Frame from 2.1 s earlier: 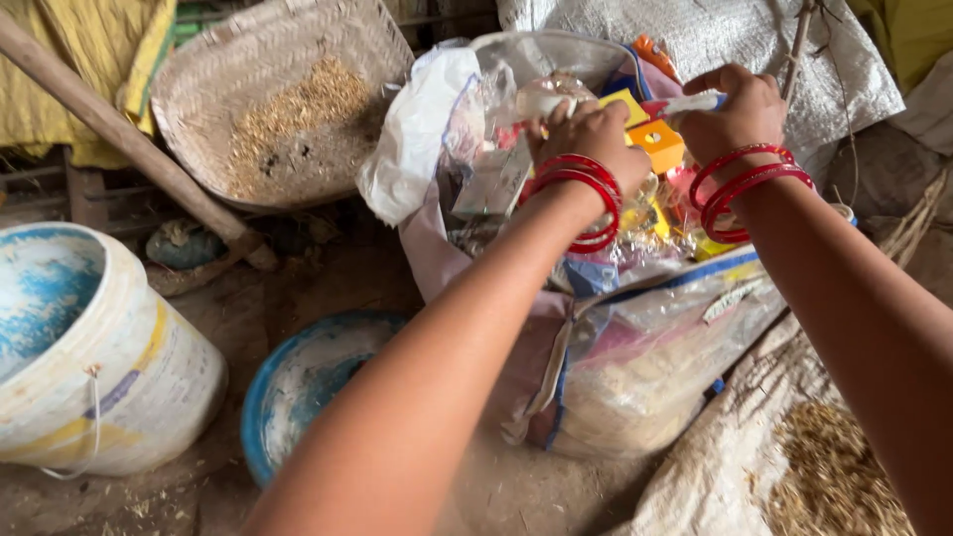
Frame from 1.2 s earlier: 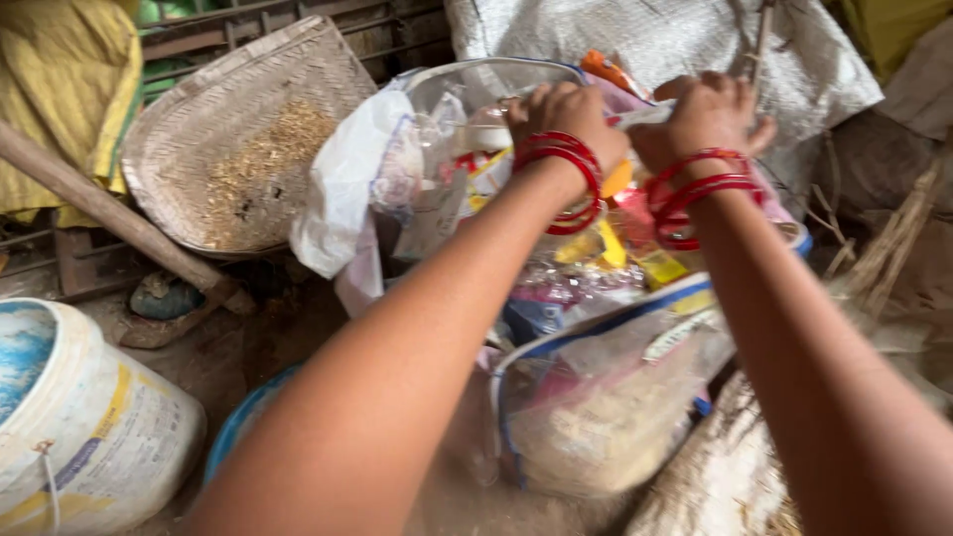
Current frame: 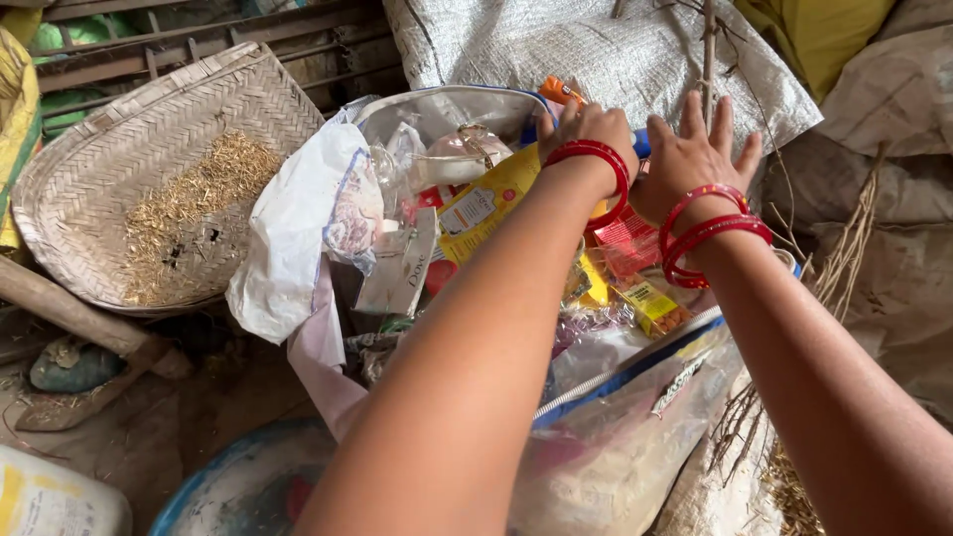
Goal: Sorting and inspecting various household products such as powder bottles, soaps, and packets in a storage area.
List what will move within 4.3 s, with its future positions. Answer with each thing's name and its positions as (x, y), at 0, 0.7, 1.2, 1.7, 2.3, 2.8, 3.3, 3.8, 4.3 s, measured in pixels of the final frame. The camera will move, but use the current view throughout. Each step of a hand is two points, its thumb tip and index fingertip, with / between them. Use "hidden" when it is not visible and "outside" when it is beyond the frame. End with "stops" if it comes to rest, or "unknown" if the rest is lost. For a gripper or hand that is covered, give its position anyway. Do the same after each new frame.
white, blue and red Nycil powder bottle: (633, 144) (603, 154) (603, 154) (616, 153) (615, 155) (626, 132) (646, 21) (471, 55) (288, 69)
open red carton: (625, 243) (625, 243) (646, 254) (638, 250) (628, 254) (625, 245) (645, 246) stops
left hand: (627, 143)/(613, 120) (611, 203)/(601, 178) (626, 208)/(602, 158) (620, 209)/(605, 159) (613, 195)/(586, 141) (617, 190)/(584, 139) (641, 55)/(607, 72) (453, 104)/(459, 104) (260, 137)/(272, 152)
right hand: (636, 186)/(651, 113) (611, 229)/(629, 168) (625, 223)/(632, 202) (619, 226)/(634, 201) (619, 221)/(631, 198) (603, 232)/(639, 193) (656, 80)/(639, 84) (478, 82)/(503, 73) (300, 86)/(311, 94)

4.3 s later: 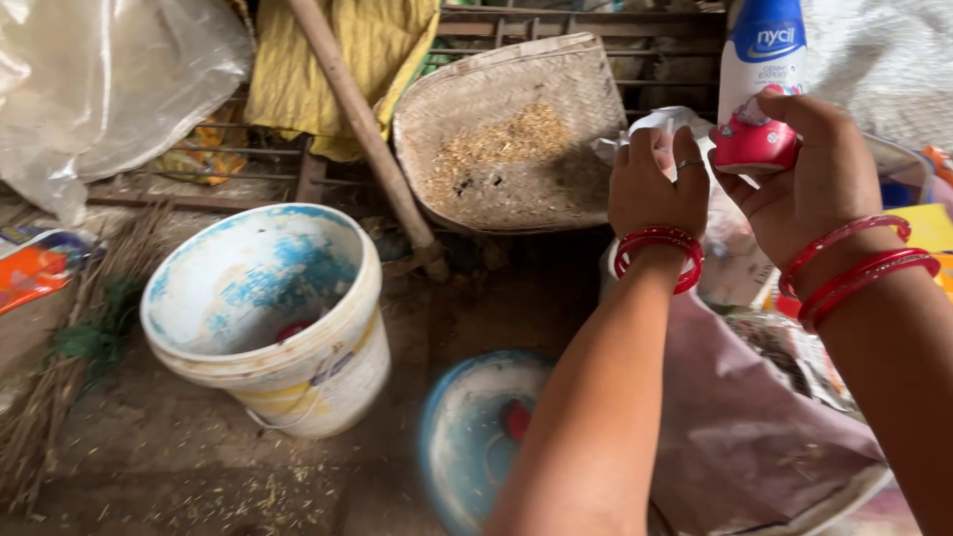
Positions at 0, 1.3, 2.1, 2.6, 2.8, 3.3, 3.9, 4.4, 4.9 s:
white, blue and red Nycil powder bottle: (761, 82) (383, 148) (284, 337) stops
flattened yellow carton with white label: (926, 231) (926, 231) (926, 231) (926, 231) (926, 231) (926, 231) (926, 231) outside outside
left hand: (690, 128)/(672, 141) (345, 170)/(367, 185) (336, 172)/(353, 186) (554, 143)/(546, 149) (668, 147)/(655, 150) (864, 201)/(856, 196) (919, 351)/(941, 337) (908, 349)/(948, 343) outside
right hand: (774, 99)/(763, 105) (367, 146)/(382, 145) (377, 131)/(376, 143) (618, 141)/(623, 122) (728, 178)/(736, 155) outside (919, 397)/(903, 387) outside outside

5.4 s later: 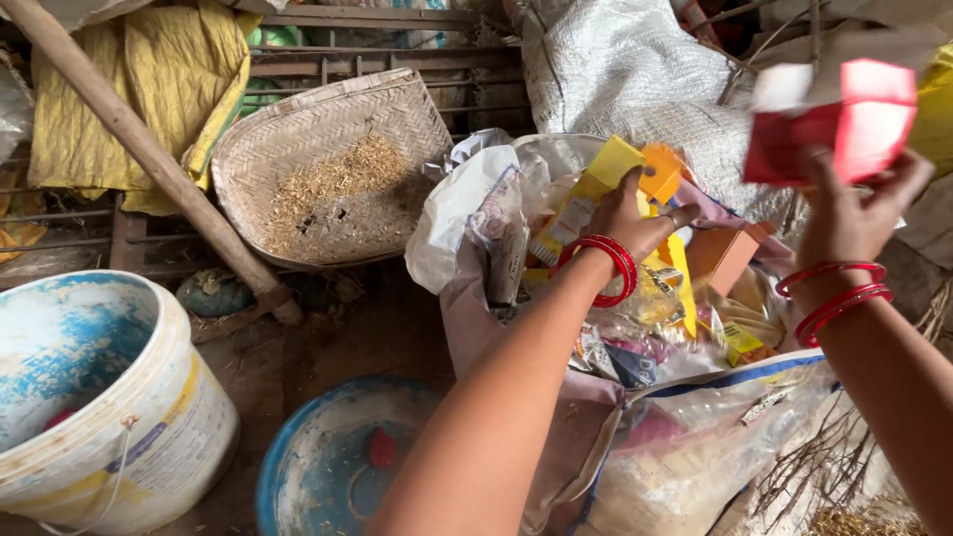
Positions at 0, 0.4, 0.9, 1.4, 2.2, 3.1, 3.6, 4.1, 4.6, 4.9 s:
open red carton: (831, 131) (728, 145) (644, 167) (580, 170) (431, 142) (181, 145) (97, 185) (22, 418) stops
flattened yellow carton with white label: (588, 201) (567, 234) stops
orange and yellow opened carton: (661, 174) (655, 237) stops
left hand: (701, 214)/(645, 160) (703, 156)/(642, 152) (663, 177)/(639, 164) (590, 153)/(578, 181) (395, 149)/(415, 173) (111, 212)/(165, 201) (86, 251)/(137, 223) (177, 208)/(227, 192) (333, 154)/(382, 151) (503, 167)/(504, 179)
right hand: (808, 161)/(871, 146) (768, 162)/(762, 156) (690, 168)/(685, 158) (628, 160)/(625, 156) (494, 124)/(518, 122) (145, 133)/(181, 102) (80, 142)/(111, 141) (198, 128)/(197, 144) (386, 112)/(374, 122) (526, 156)/(516, 152)

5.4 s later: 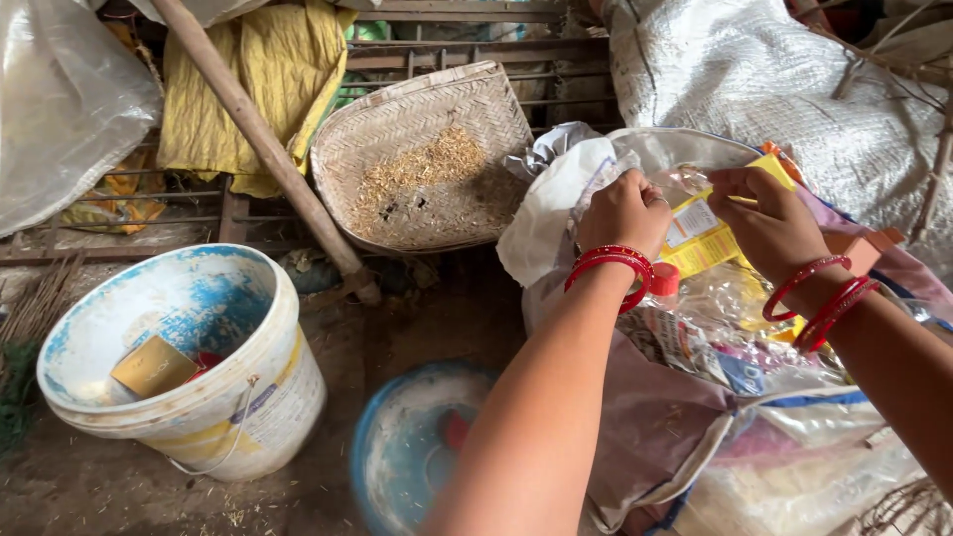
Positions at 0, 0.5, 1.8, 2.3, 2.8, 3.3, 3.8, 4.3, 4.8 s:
flattened yellow carton with white label: (707, 231) (707, 231) (738, 256) (759, 270) (725, 202) (772, 209) (729, 271) (677, 295) (632, 316)
orange and yellow opened carton: (778, 255) (778, 255) (778, 255) (778, 255) (804, 181) (835, 215) (801, 249) hidden hidden
yellow printed envelope: hidden hidden hidden hidden (730, 310) (750, 303) (829, 206) (724, 242) (769, 314)
left hand: (654, 199)/(650, 198) (735, 199)/(690, 186) (702, 303)/(695, 289) (696, 332)/(716, 218) (729, 267)/(655, 201) (747, 273)/(703, 168) (694, 329)/(675, 259) (712, 301)/(697, 276) (732, 358)/(762, 277)
right hand: (713, 202)/(713, 184) (736, 212)/(735, 191) (746, 374)/(732, 317) (766, 387)/(728, 367) (744, 333)/(759, 292) (744, 340)/(770, 274) (846, 272)/(869, 232) (772, 296)/(735, 277) (856, 317)/(859, 305)

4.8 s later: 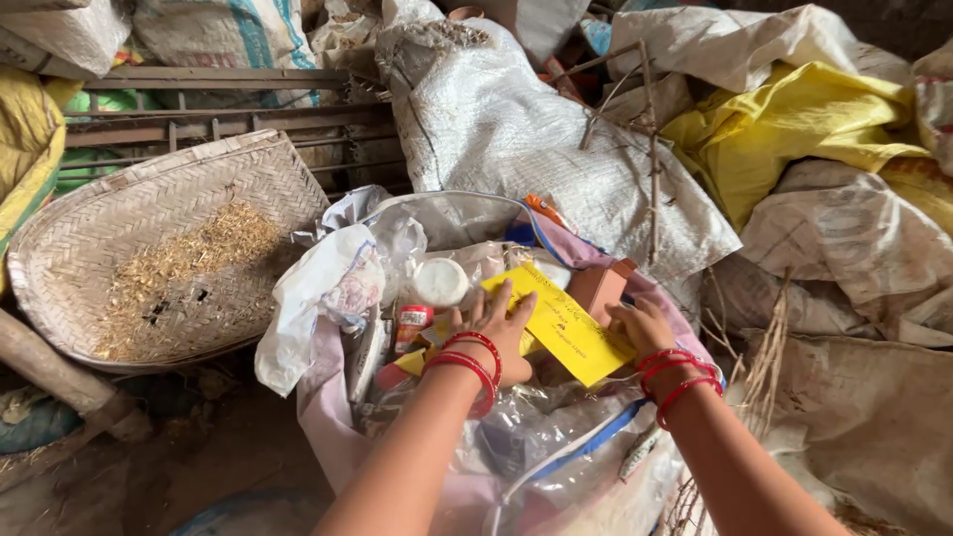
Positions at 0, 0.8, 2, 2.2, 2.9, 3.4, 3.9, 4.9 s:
small yellow printed box: hidden hidden (597, 306) (598, 286) (589, 227) (519, 229) (398, 202) outside
salmon-brown cardboard box: (599, 289) (599, 289) (522, 284) (486, 283) (482, 287) (455, 288) (455, 288) hidden
flattened yellow carton with white label: (432, 351) (432, 341) (405, 350) stops
yellow printed envelope: (560, 322) (571, 320) (545, 318) (529, 305) (530, 321) stops
left hand: (518, 370)/(530, 294) (543, 358)/(538, 337) (509, 319)/(497, 269) (485, 306)/(455, 276) (481, 318)/(443, 281) (486, 229)/(473, 235) (429, 214)/(398, 186) outside
right hand: (612, 311)/(613, 301) (553, 344)/(563, 317) (561, 355)/(569, 336) (591, 300)/(593, 293) (582, 213)/(606, 214) (527, 207)/(529, 215) (435, 170)/(435, 175) outside

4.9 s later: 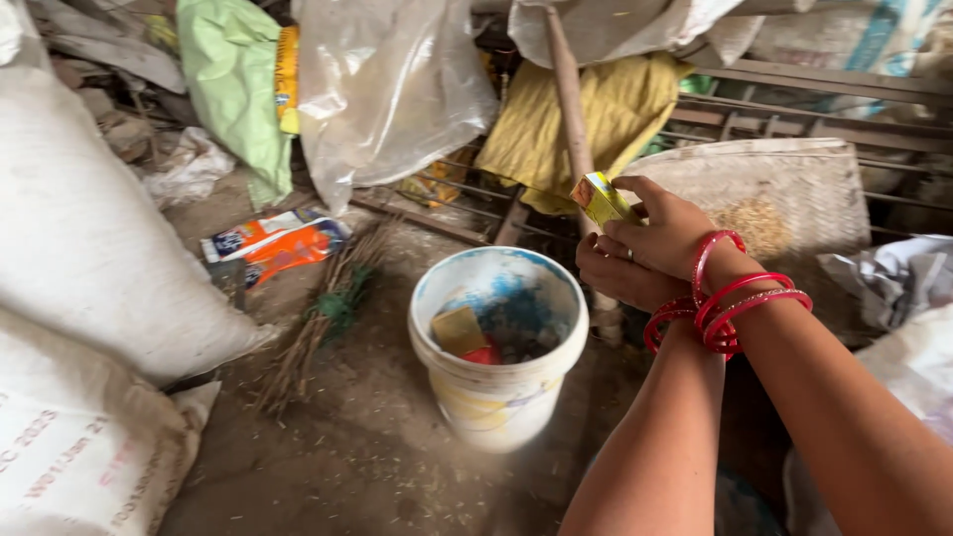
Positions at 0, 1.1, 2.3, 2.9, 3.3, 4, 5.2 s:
left hand: (652, 214)/(609, 198) (855, 249)/(788, 218) outside outside outside outside outside
right hand: (607, 227)/(616, 178) (833, 249)/(839, 220) outside outside outside outside outside

